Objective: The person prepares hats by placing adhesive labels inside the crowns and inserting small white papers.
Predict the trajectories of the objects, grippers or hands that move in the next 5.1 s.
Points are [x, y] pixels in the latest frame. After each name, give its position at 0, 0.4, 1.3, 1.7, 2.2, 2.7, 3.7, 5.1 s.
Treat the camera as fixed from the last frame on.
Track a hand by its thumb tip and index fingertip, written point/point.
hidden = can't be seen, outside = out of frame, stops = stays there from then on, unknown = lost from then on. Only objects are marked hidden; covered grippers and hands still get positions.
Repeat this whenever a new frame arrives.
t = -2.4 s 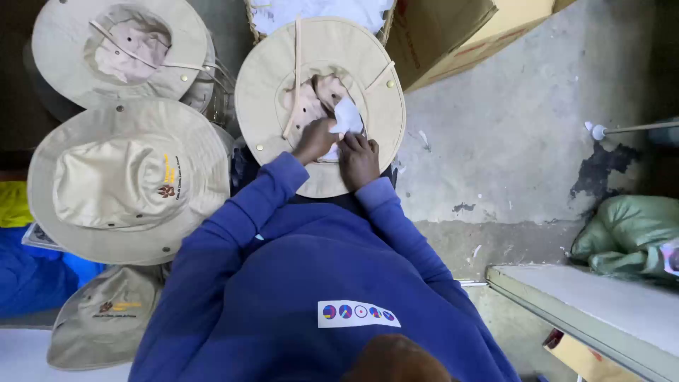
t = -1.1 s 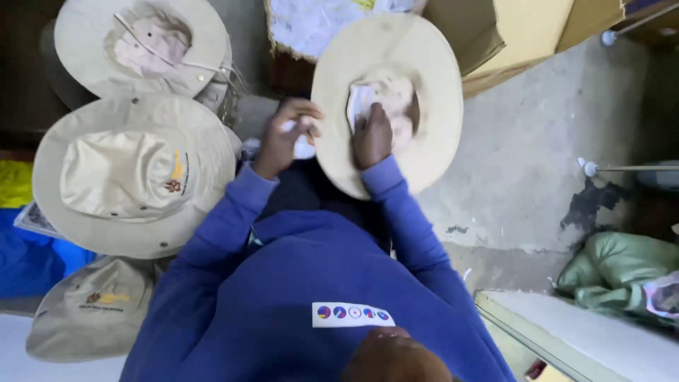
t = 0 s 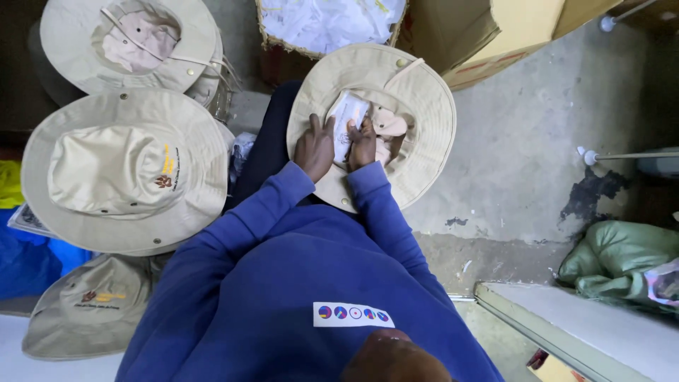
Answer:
white paper scraps: [312, 153] [318, 157] [339, 128] [339, 127] [341, 129] [340, 130] [345, 127] [327, 127]
left hand: [327, 135]/[330, 119] [343, 127]/[344, 123] [341, 103]/[340, 108] [334, 107]/[334, 103] [337, 111]/[339, 107] [334, 121]/[329, 123] [345, 146]/[354, 123] [340, 120]/[340, 120]
right hand: [350, 116]/[352, 116] [351, 116]/[353, 113] [345, 116]/[349, 105] [341, 114]/[343, 106] [338, 115]/[342, 110] [340, 116]/[342, 112] [343, 110]/[340, 109] [364, 131]/[361, 126]

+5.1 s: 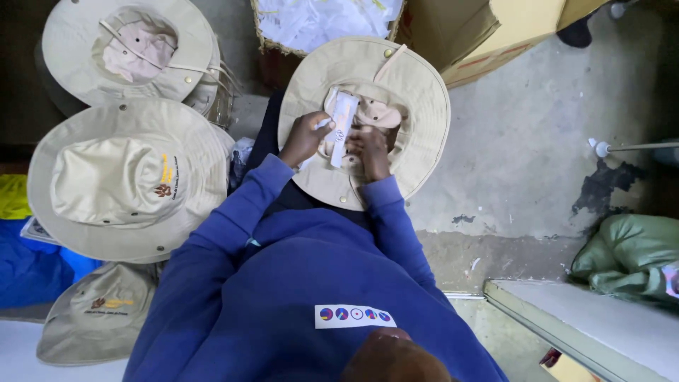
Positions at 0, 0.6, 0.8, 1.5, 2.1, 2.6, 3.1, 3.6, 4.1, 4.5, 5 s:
beige bucket hat: [364, 122] [363, 124] [364, 127] [360, 123] [361, 125] [361, 123] [361, 137] [353, 120] [355, 121] [354, 119] [354, 114]
white paper scraps: [324, 129] [317, 136] [241, 108] [325, 145] [313, 164] [323, 126] [316, 121] [311, 111] [321, 110] [292, 135] [303, 150]
left hand: [337, 122]/[337, 122] [310, 112]/[311, 111] [220, 63]/[220, 69] [336, 147]/[327, 148] [346, 145]/[354, 138] [323, 130]/[327, 120] [321, 125]/[318, 118] [317, 114]/[315, 107] [327, 117]/[323, 106] [332, 153]/[341, 150] [321, 114]/[325, 103]
right hand: [362, 132]/[360, 127] [333, 135]/[339, 140] [340, 137]/[342, 134] [327, 125]/[331, 129] [331, 127]/[331, 130] [347, 145]/[348, 143] [334, 142]/[336, 147] [321, 117]/[325, 110] [326, 106]/[326, 111] [338, 98]/[335, 104] [337, 99]/[335, 99]

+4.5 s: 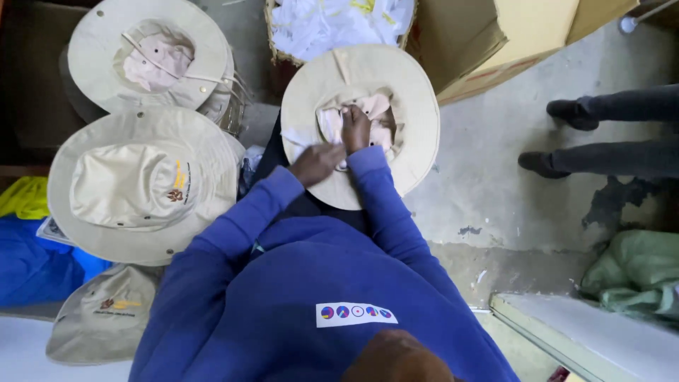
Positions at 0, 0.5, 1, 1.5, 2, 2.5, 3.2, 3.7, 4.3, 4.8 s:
beige bucket hat: [360, 125] [360, 120] [363, 127] [372, 147] [373, 140] [379, 140] [154, 47] [146, 49] stops
beige bucket hat: [142, 186] [142, 186] [142, 186] [142, 186] [142, 186] [142, 186] [126, 170] [181, 85] [347, 107] [346, 105]
white paper scraps: [298, 139] [308, 153] [308, 156] [308, 160] [337, 132] hidden hidden hidden hidden hidden
left hand: [337, 158]/[346, 154] [327, 119]/[332, 108] [327, 130]/[327, 119] [328, 134]/[325, 131] [365, 92]/[371, 90] outside [150, 172]/[124, 131] [201, 145]/[191, 133] [284, 98]/[298, 112] [339, 128]/[342, 123]
right hand: [345, 104]/[341, 109] [344, 104]/[342, 105] [336, 124]/[334, 122] [408, 173]/[406, 189] [355, 124]/[384, 78] [339, 165]/[351, 139] [186, 72]/[167, 55] [277, 129]/[281, 115] [335, 170]/[332, 167] [357, 171]/[349, 160]

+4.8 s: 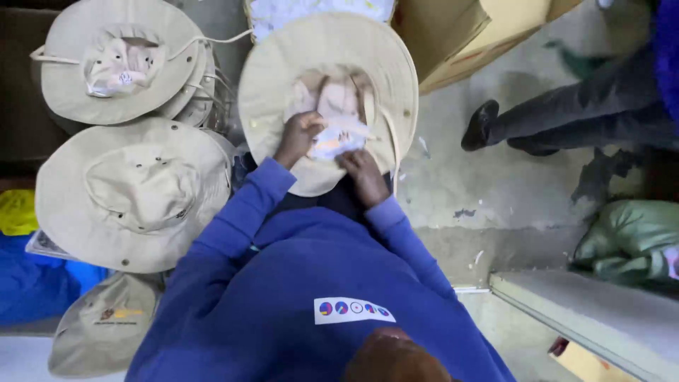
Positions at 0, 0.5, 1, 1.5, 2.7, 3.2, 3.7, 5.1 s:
beige bucket hat: [329, 104] [308, 100] [313, 100] [325, 105] [321, 109] [306, 121] [307, 113] [306, 111]
white backing paper sheet: [338, 140] [332, 115] [332, 115] [344, 107] [351, 130] [338, 134] [338, 118] [341, 113]
left hand: [324, 128]/[327, 123] [321, 112]/[318, 106] [329, 144]/[330, 148] [350, 145]/[348, 146] [339, 119]/[335, 116] [347, 119]/[348, 109] [330, 113]/[335, 115] [349, 127]/[328, 107]
right hand: [345, 170]/[336, 160] [343, 141]/[343, 118] [343, 151]/[346, 140] [371, 125]/[365, 128] [361, 136]/[365, 128] [336, 139]/[353, 133] [338, 122]/[352, 125] [353, 116]/[351, 124]

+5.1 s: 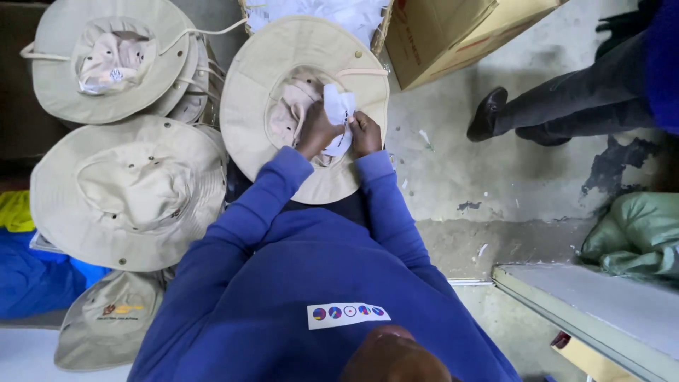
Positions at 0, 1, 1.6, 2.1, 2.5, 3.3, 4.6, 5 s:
beige bucket hat: [304, 109] [305, 105] [299, 106] [311, 115] [314, 113] [326, 89] [325, 81] [332, 86]
white backing paper sheet: [338, 111] [365, 41] hidden hidden hidden hidden hidden hidden
left hand: [346, 126]/[325, 105] [341, 101]/[337, 85] [335, 102]/[335, 100] [344, 122]/[345, 110] [354, 117]/[347, 112] [344, 183]/[340, 180] [351, 122]/[348, 117] [341, 131]/[343, 129]
right hand: [350, 114]/[348, 123] [357, 8]/[359, 20] [348, 47]/[342, 57] [347, 113]/[342, 112] [353, 112]/[351, 115] [382, 104]/[380, 104] [367, 98]/[365, 104] [410, 114]/[399, 122]

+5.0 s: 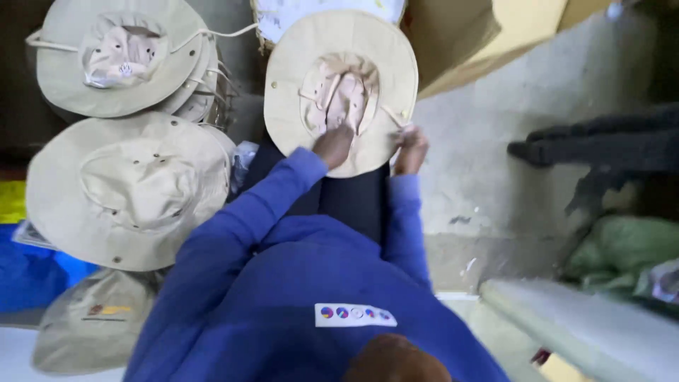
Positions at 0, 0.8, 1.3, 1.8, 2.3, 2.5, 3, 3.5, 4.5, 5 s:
beige bucket hat: [341, 92] [355, 105] [362, 119] [360, 119] [359, 122] [360, 120] [358, 119] [346, 124] [352, 122] [350, 128]
small white paper strips: hidden [321, 113] [329, 134] [317, 118] [319, 127] [318, 124] [332, 138] [305, 135] [313, 137] [315, 130]
left hand: [347, 137]/[349, 135] [328, 117]/[320, 106] [336, 130]/[335, 129] [325, 116]/[325, 113] [323, 128]/[327, 123] [322, 124]/[327, 120] [343, 158]/[344, 152] [307, 129]/[302, 134] [301, 138]/[295, 135] [323, 132]/[319, 125]
right hand: [417, 125]/[406, 132] [350, 120]/[353, 123] [341, 130]/[342, 116] [355, 106]/[360, 119] [325, 118]/[321, 116] [326, 117]/[325, 119] [330, 108]/[328, 112] [317, 114]/[319, 128] [328, 140]/[331, 135] [323, 151]/[323, 142]

